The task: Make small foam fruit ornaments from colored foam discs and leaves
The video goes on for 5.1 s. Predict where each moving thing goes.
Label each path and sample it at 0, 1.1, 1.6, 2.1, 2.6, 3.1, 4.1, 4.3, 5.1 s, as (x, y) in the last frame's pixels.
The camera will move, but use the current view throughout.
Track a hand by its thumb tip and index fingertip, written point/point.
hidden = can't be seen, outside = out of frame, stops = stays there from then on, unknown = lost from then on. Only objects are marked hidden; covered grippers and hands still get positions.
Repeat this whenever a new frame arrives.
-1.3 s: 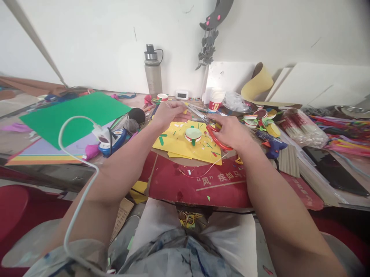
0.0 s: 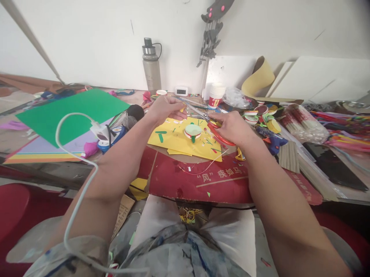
red-handled scissors: (209, 120) hidden hidden hidden hidden hidden hidden (217, 126) (217, 126)
pale green disc ornament with green leaves: (193, 132) (193, 132) (193, 132) (196, 132) (195, 128) (190, 110) (191, 109) (193, 114) (189, 108)
small yellow foam strip: (182, 109) (199, 112) (203, 125) (206, 136) (209, 132) (195, 138) hidden hidden hidden
left hand: (187, 106)/(187, 104) (202, 110)/(199, 115) (192, 125)/(187, 123) (194, 131)/(189, 131) (199, 126)/(193, 122) (192, 109)/(185, 104) (193, 116)/(189, 107) (194, 119)/(194, 114) (191, 112)/(188, 109)
right hand: (212, 127)/(204, 118) (195, 115)/(198, 116) (210, 132)/(209, 132) (211, 139)/(208, 140) (213, 137)/(210, 137) (201, 142)/(197, 142) (206, 122)/(202, 120) (212, 114)/(208, 111) (267, 145)/(271, 145)

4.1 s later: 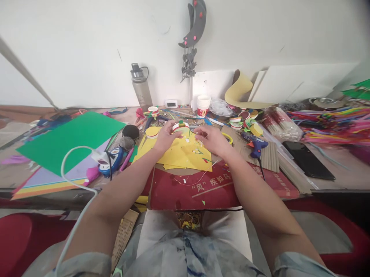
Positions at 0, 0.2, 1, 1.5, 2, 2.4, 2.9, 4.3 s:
pale green disc ornament with green leaves: (181, 126) (184, 131) (179, 127) (178, 126) (174, 123) (176, 125) stops
blue hot glue gun: (257, 145) (257, 145) (255, 141) (240, 112) (210, 121) (211, 122) (211, 123) hidden
left hand: (184, 133)/(179, 124) (186, 135)/(185, 129) (181, 130)/(178, 127) (180, 130)/(177, 124) (175, 127)/(174, 125) (178, 130)/(177, 126) stops
right hand: (196, 136)/(193, 135) (200, 129)/(197, 126) (253, 149)/(257, 148) (231, 127)/(235, 123) (206, 130)/(205, 129) (206, 132)/(206, 131) (206, 134)/(207, 132) unknown

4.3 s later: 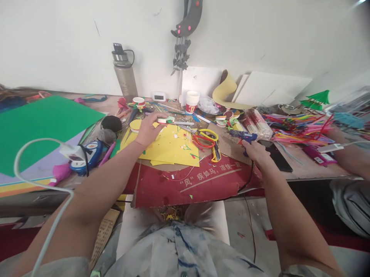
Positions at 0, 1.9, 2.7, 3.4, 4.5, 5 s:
pale green disc ornament with green leaves: (166, 121) hidden (170, 126) (175, 131) stops
small yellow foam strip: hidden (178, 147) (188, 133) (188, 128) stops

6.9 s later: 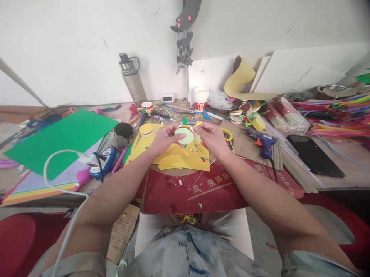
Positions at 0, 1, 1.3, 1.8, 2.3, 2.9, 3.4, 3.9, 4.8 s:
pale green disc ornament with green leaves: (184, 135) (184, 135) (184, 135) (173, 124) (173, 125) (174, 126) (173, 125) (173, 129) (171, 128)
small yellow foam strip: (198, 124) (197, 124) (197, 124) (183, 112) (184, 114) (184, 114) (184, 114) (183, 120) (180, 119)
left hand: (187, 136)/(186, 131) (187, 136)/(185, 130) (187, 135)/(184, 129) (175, 124)/(170, 119) (175, 124)/(172, 121) (177, 125)/(173, 121) (177, 126)/(174, 122) (175, 128)/(172, 125) (173, 129)/(169, 123)
right hand: (191, 127)/(196, 135) (191, 126)/(194, 133) (190, 127)/(193, 133) (192, 130)/(194, 132) (189, 158)/(190, 156) (191, 155)/(189, 157) (191, 156)/(190, 158) (190, 151)/(189, 153) (188, 141)/(186, 142)

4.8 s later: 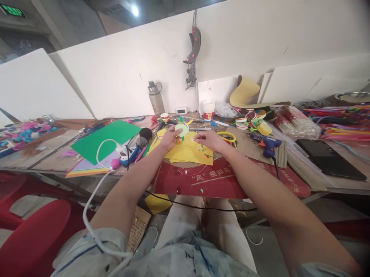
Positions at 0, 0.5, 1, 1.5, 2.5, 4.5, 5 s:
blue hot glue gun: (269, 145) (269, 145) (269, 145) (269, 145) (269, 145) (264, 138) (272, 130)
right hand: (196, 141)/(194, 142) (195, 139)/(196, 140) (227, 122)/(225, 123) (190, 130)/(193, 124) (187, 131)/(192, 130) (260, 147)/(277, 140) (267, 140)/(272, 140)

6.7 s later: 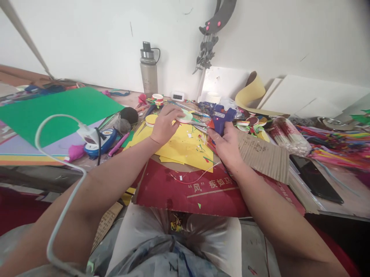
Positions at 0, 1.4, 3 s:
blue hot glue gun: (220, 117) (211, 123) hidden
right hand: (208, 129)/(211, 121) (202, 134)/(203, 125) unknown

